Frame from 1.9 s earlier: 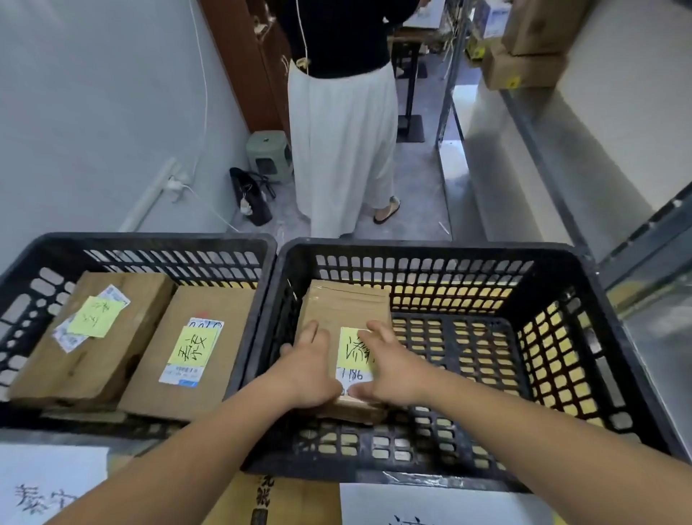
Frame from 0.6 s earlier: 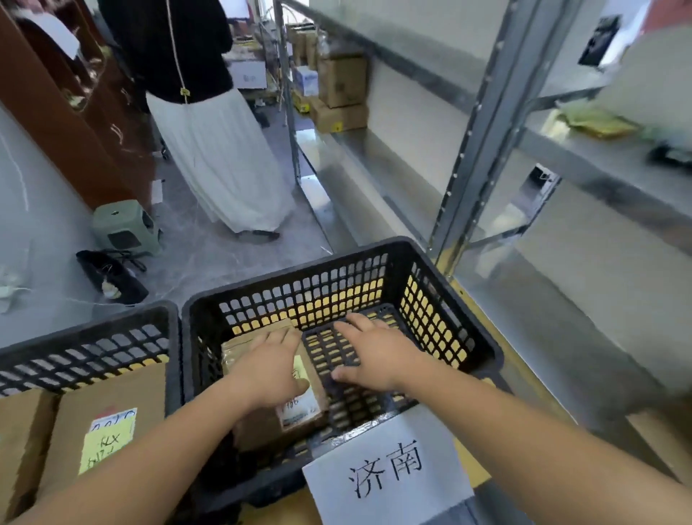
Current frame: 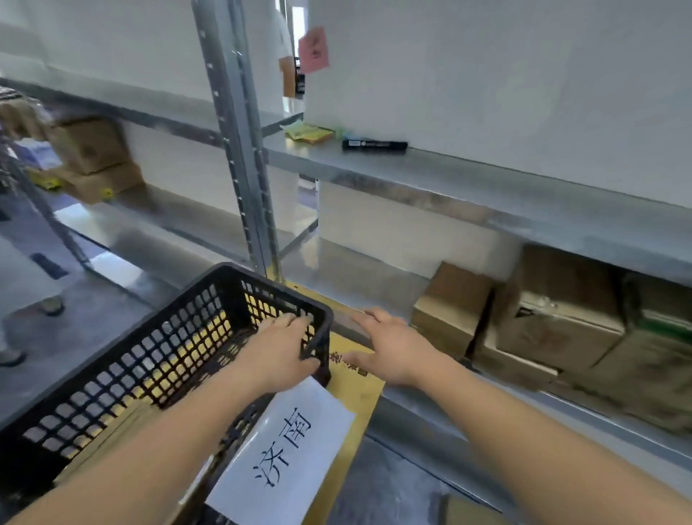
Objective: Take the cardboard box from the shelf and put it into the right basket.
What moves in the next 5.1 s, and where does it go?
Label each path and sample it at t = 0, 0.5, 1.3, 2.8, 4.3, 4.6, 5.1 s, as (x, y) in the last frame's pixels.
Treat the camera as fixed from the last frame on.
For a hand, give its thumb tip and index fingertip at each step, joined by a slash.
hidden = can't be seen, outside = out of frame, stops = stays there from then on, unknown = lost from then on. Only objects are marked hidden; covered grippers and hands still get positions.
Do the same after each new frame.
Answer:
small plain cardboard box with blue note: (454, 306) (454, 306) (455, 305) (437, 350) (385, 311) (325, 330) (73, 460)
left hand: (320, 359)/(309, 312) (426, 329)/(417, 293) (441, 313)/(437, 304) (448, 352)/(430, 326) (394, 384)/(353, 313) (317, 381)/(299, 382) outside/(2, 480)
right hand: (342, 354)/(351, 312) (442, 322)/(452, 294) (453, 316)/(458, 305) (456, 377)/(452, 317) (417, 361)/(413, 287) (367, 346)/(367, 329) (150, 507)/(108, 372)

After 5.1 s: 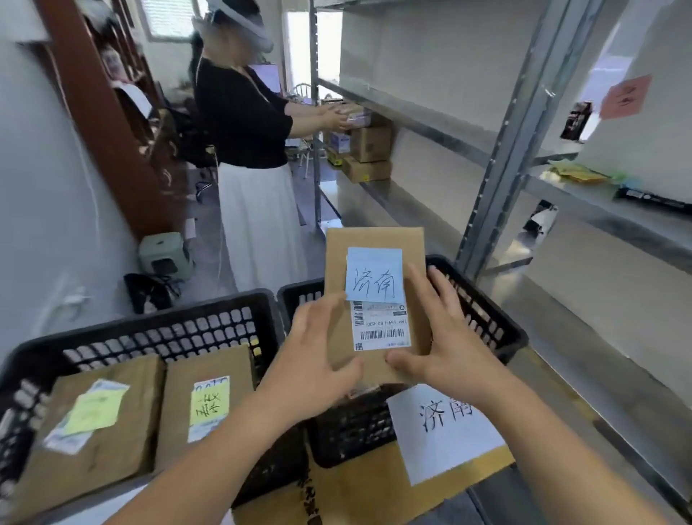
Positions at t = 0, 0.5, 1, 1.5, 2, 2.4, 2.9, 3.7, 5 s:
small plain cardboard box with blue note: (376, 303) (239, 317) (323, 272) (392, 316) (381, 341) (375, 344) (375, 342) (373, 334) (373, 334)
left hand: (363, 360)/(352, 292) (218, 368)/(197, 301) (317, 298)/(294, 250) (409, 328)/(390, 297) (399, 361)/(378, 334) (394, 363)/(375, 337) (388, 360)/(374, 334) (464, 333)/(468, 299) outside
right hand: (389, 358)/(412, 267) (241, 360)/(249, 282) (337, 293)/(335, 237) (415, 330)/(398, 291) (411, 355)/(388, 318) (405, 358)/(382, 322) (402, 358)/(382, 320) (481, 334)/(492, 299) outside

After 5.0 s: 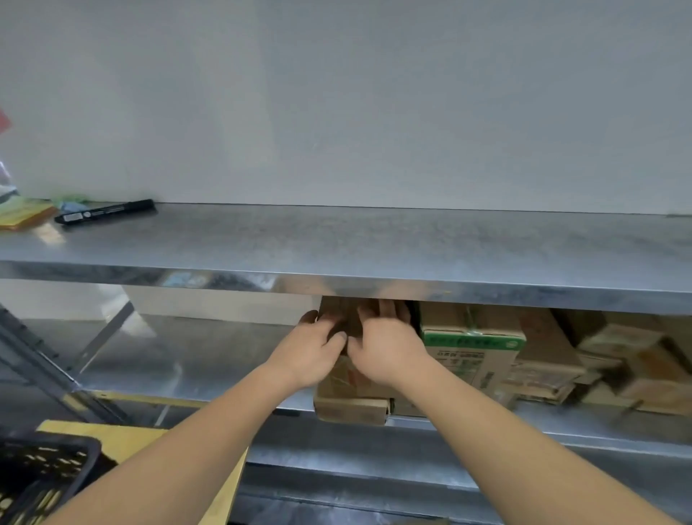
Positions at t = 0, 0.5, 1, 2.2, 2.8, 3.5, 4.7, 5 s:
cardboard box with red print and blue note: (355, 346) (321, 363) (256, 408) (204, 507) (196, 524) outside outside outside
left hand: (341, 333)/(347, 325) (314, 373)/(318, 337) (273, 413)/(274, 381) outside/(165, 437) outside outside outside outside
right hand: (348, 338)/(359, 323) (333, 376)/(346, 325) (291, 420)/(301, 372) (255, 514)/(248, 397) (251, 513)/(235, 453) outside/(81, 466) outside outside

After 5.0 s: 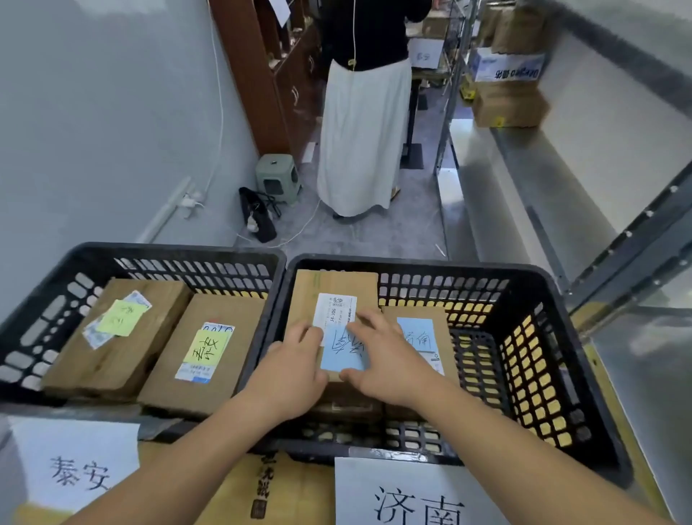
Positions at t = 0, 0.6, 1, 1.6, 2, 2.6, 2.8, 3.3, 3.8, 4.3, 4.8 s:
cardboard box with red print and blue note: (333, 330) (330, 333) (343, 347) stops
left hand: (321, 366)/(319, 337) (325, 362)/(322, 338) (352, 351)/(363, 304) (528, 504)/(577, 454) outside outside outside outside outside unknown
right hand: (338, 372)/(347, 321) (343, 371)/(351, 317) (392, 377)/(412, 328) outside outside outside outside outside outside unknown

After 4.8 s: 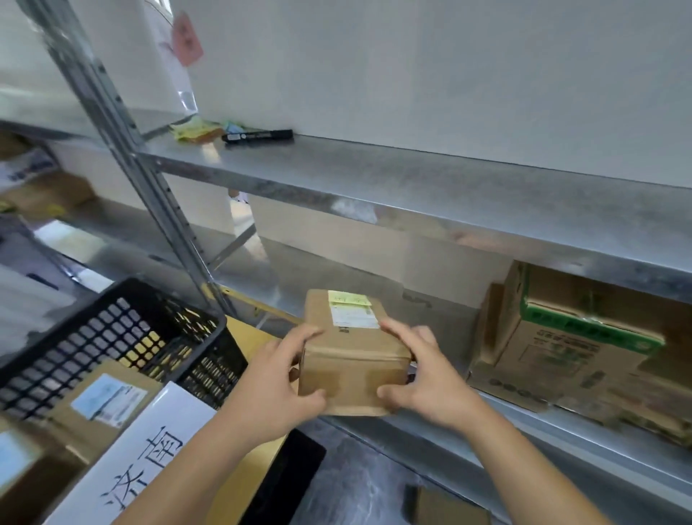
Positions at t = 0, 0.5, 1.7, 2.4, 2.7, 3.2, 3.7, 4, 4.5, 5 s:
Algn cardboard box with yellow note: (353, 352) (287, 363) (75, 364) (81, 383) (81, 393) (79, 399) (73, 398) stops
left hand: (327, 397)/(324, 325) (265, 426)/(254, 387) (48, 397)/(21, 366) (87, 391)/(68, 384) (96, 406)/(73, 399) (106, 408)/(69, 402) (100, 397)/(80, 369) (129, 358)/(120, 317) (257, 349)/(264, 307) (433, 344)/(437, 293)
right hand: (372, 391)/(377, 321) (304, 415)/(304, 341) (80, 378)/(56, 344) (105, 380)/(82, 363) (107, 394)/(91, 382) (107, 405)/(88, 388) (120, 382)/(98, 358) (142, 347)/(138, 314) (281, 343)/(291, 304) (453, 321)/(470, 289)

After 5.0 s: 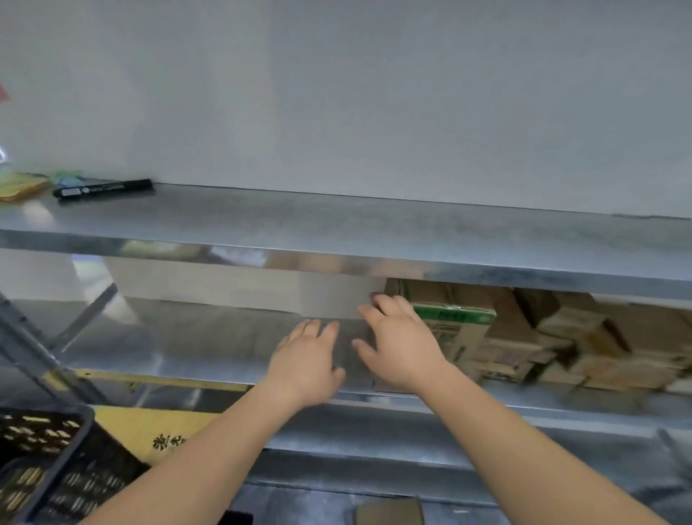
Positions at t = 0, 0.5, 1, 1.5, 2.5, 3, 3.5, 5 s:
cardboard box with green stripe: (449, 323) (418, 329) (411, 331) (363, 337) (243, 414) (229, 442) (232, 379) (146, 364)
left hand: (340, 365)/(335, 317) (393, 334)/(391, 290) (423, 299)/(416, 296) (369, 358)/(361, 314) outside/(114, 415) (194, 518)/(90, 389) (191, 446)/(128, 394) (136, 418)/(81, 375)
right hand: (353, 339)/(361, 307) (405, 325)/(405, 292) (444, 305)/(457, 316) (390, 366)/(396, 304) (216, 504)/(283, 344) (211, 487)/(244, 352) (246, 421)/(243, 337) (183, 398)/(159, 322)

